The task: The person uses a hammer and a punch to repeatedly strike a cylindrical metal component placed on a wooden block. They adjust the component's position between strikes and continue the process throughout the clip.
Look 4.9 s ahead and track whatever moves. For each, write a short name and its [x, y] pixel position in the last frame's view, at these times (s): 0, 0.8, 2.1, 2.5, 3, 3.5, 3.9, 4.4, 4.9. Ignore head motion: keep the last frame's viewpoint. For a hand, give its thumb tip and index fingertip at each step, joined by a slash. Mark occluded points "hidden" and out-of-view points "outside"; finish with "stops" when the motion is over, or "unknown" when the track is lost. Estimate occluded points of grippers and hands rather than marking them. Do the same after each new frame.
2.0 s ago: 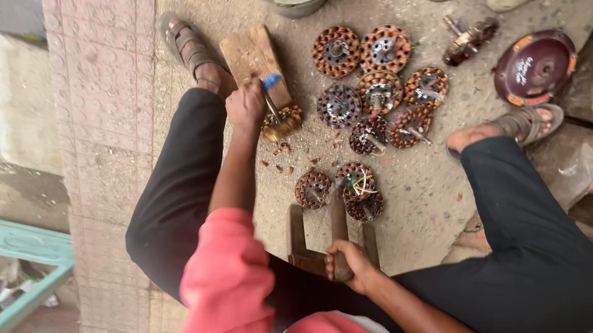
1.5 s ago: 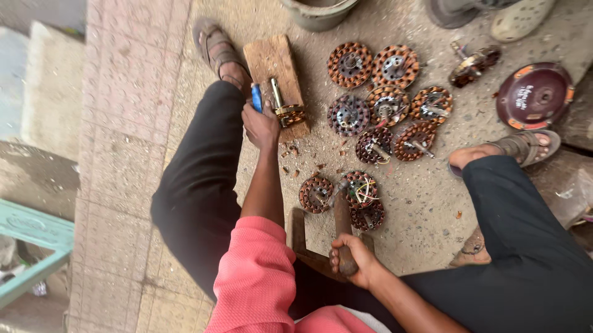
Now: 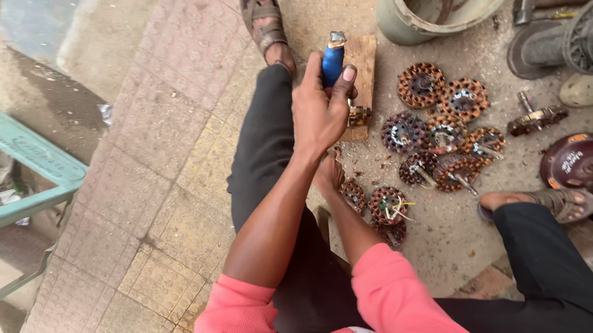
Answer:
wooden-handled ball-peen hammer: hidden [334, 62] [401, 237] [398, 248] [386, 246] [381, 243] [385, 237] [331, 178] [370, 224]
blue-handled punch: [332, 69] [329, 69] [369, 80] [349, 118] [324, 86] [345, 107] [352, 100] [396, 89] [381, 109]
copper-wound stator with shaft: [355, 115] [355, 115] [355, 115] [355, 115] [355, 115] [355, 115] [368, 124] [379, 125] [379, 125]
wooden block: [356, 87] [356, 87] [356, 87] [356, 87] [356, 87] [356, 87] [373, 93] [382, 94] [382, 94]
left hand: [351, 71]/[336, 66] [349, 68]/[334, 70] [381, 79]/[379, 82] [361, 121]/[355, 127] [333, 91]/[329, 97] [355, 107]/[346, 103] [361, 102]/[354, 104] [402, 97]/[399, 96] [384, 105]/[384, 104]
right hand: [307, 161]/[324, 156] [335, 87]/[332, 92] [394, 255]/[390, 256] [393, 265]/[388, 267] [382, 265]/[379, 268] [376, 265]/[371, 261] [378, 258]/[374, 256] [349, 212]/[352, 191] [370, 256]/[374, 248]

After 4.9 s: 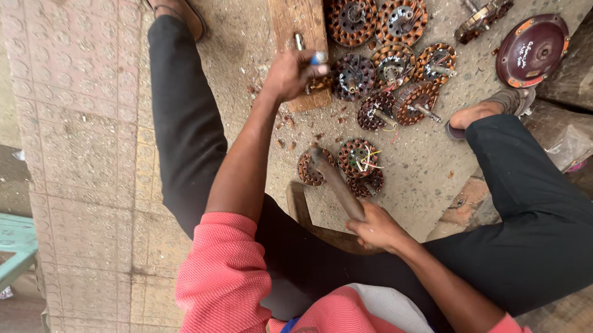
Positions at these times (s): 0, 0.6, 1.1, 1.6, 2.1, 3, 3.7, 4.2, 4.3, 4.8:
wooden-handled ball-peen hammer: [339, 188] [334, 181] [333, 180] [333, 180] [332, 177] [352, 163] [363, 186] [358, 170] [361, 170] [403, 110]
blue-handled punch: [313, 62] [311, 70] [306, 72] [296, 43] [305, 58] [304, 68] [303, 53] [311, 58] [310, 60] [314, 71]
left hand: [314, 57]/[315, 55] [305, 69]/[297, 73] [295, 76]/[297, 72] [303, 48]/[302, 45] [312, 64]/[311, 63] [313, 69]/[310, 65] [315, 63]/[319, 56] [321, 66]/[313, 67] [319, 67]/[313, 69] [322, 72]/[321, 68]
right hand: [346, 221]/[350, 209] [341, 213]/[348, 205] [339, 214]/[349, 206] [339, 212]/[350, 203] [338, 209]/[349, 202] [352, 201]/[354, 192] [369, 216]/[373, 216] [359, 205]/[362, 207] [361, 201]/[364, 204] [381, 200]/[390, 193]

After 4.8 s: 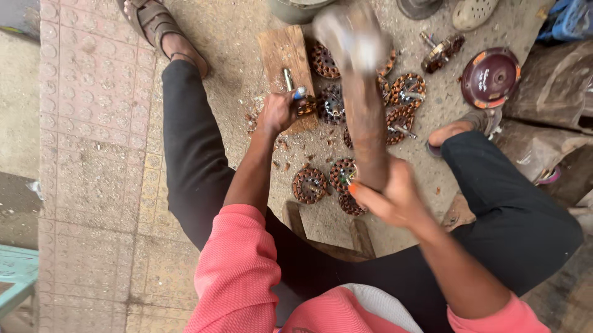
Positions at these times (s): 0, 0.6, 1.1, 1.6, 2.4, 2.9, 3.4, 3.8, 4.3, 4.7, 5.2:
wooden-handled ball-peen hammer: [363, 111] [336, 141] [343, 179] [336, 144] [318, 154] [313, 142] [348, 175] [366, 151] [350, 127] [337, 135] [341, 131]
blue-handled punch: [296, 97] [303, 90] [290, 89] [293, 102] [295, 87] [281, 71] [291, 86] [296, 89] [301, 92] stops
left hand: [302, 97]/[301, 95] [300, 96]/[299, 89] [295, 93]/[293, 94] [294, 100]/[292, 94] [306, 92]/[299, 94] [296, 72]/[292, 79] [302, 89]/[303, 86] [307, 90]/[301, 91] [305, 99]/[301, 87] [297, 98]/[300, 88] [305, 97]/[301, 87]
right hand: [354, 188]/[361, 182] [343, 188]/[347, 181] [353, 209]/[356, 209] [343, 185]/[346, 183] [328, 176]/[322, 180] [322, 160]/[317, 165] [351, 199]/[355, 203] [384, 210]/[380, 205] [361, 176]/[364, 171] [345, 178]/[346, 174] [361, 178]/[365, 173]

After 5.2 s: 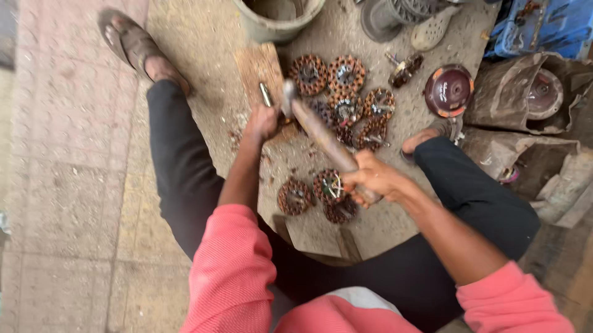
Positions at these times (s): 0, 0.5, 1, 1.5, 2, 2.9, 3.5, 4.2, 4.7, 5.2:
wooden-handled ball-peen hammer: [324, 139] [330, 125] [317, 133] [334, 188] [330, 188] [331, 182] [342, 111] [327, 160] [339, 131] [334, 149]
blue-handled punch: [281, 112] [273, 106] [270, 107] [255, 74] [264, 104] [273, 98] [273, 110] [281, 112] [275, 106] [268, 99]
left hand: [287, 115]/[283, 106] [278, 116]/[273, 110] [271, 112]/[269, 112] [271, 76]/[277, 85] [264, 114]/[260, 114] [280, 103]/[278, 103] [280, 112]/[280, 104] [281, 110]/[280, 98] [284, 116]/[278, 102] [274, 106]/[269, 108]
right hand: [346, 181]/[349, 176] [349, 186]/[350, 182] [332, 177]/[331, 174] [344, 219]/[350, 222] [340, 219]/[347, 220] [342, 213]/[348, 217] [352, 185]/[358, 182] [339, 191]/[341, 191] [361, 193]/[361, 190] [342, 194]/[343, 191]

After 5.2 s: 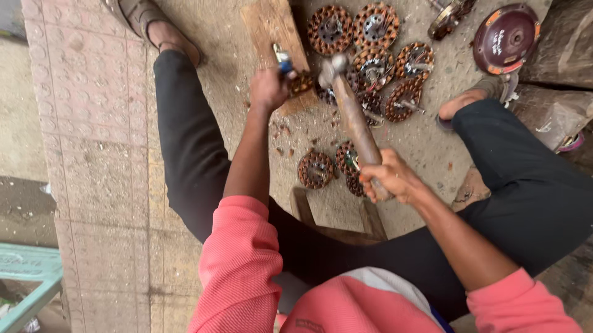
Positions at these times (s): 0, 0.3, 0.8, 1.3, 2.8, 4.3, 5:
wooden-handled ball-peen hammer: [356, 125] [357, 145] [369, 100] [359, 95] [327, 121] [348, 162] [364, 142]
blue-handled punch: [284, 68] [281, 66] [287, 70] [283, 68] [286, 84] [282, 66] [286, 74]
left hand: [291, 75]/[286, 77] [290, 72]/[283, 76] [294, 73]/[289, 73] [291, 72]/[289, 67] [295, 87]/[287, 80] [287, 66]/[283, 73] [295, 78]/[288, 63]
right hand: [363, 176]/[364, 173] [362, 183]/[366, 185] [391, 179]/[391, 173] [378, 175]/[376, 166] [349, 170]/[349, 161] [351, 194]/[356, 199] [375, 187]/[376, 188]

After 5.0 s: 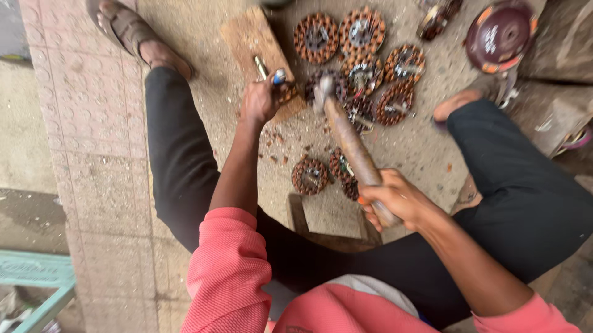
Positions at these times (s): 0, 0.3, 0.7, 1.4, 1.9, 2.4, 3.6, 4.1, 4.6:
wooden-handled ball-peen hammer: [353, 150] [332, 105] [404, 83] [351, 149] [308, 110] [330, 158] [315, 123] [318, 132] [316, 144]
blue-handled punch: [277, 80] [283, 80] [282, 85] [273, 75] [273, 77] [287, 91] [285, 83] [282, 81] [277, 90]
left hand: [286, 83]/[279, 69] [283, 84]/[281, 78] [286, 96]/[283, 75] [279, 81]/[276, 77] [282, 86]/[277, 76] [281, 91]/[278, 73] [280, 87]/[281, 76] [279, 92]/[276, 81] [279, 92]/[275, 83]
right hand: [364, 197]/[367, 197] [337, 169]/[345, 165] [338, 155]/[345, 146] [371, 192]/[375, 189] [327, 169]/[334, 168] [336, 187]/[339, 171] [324, 173]/[330, 168] [319, 168]/[324, 167] [331, 182]/[334, 178]

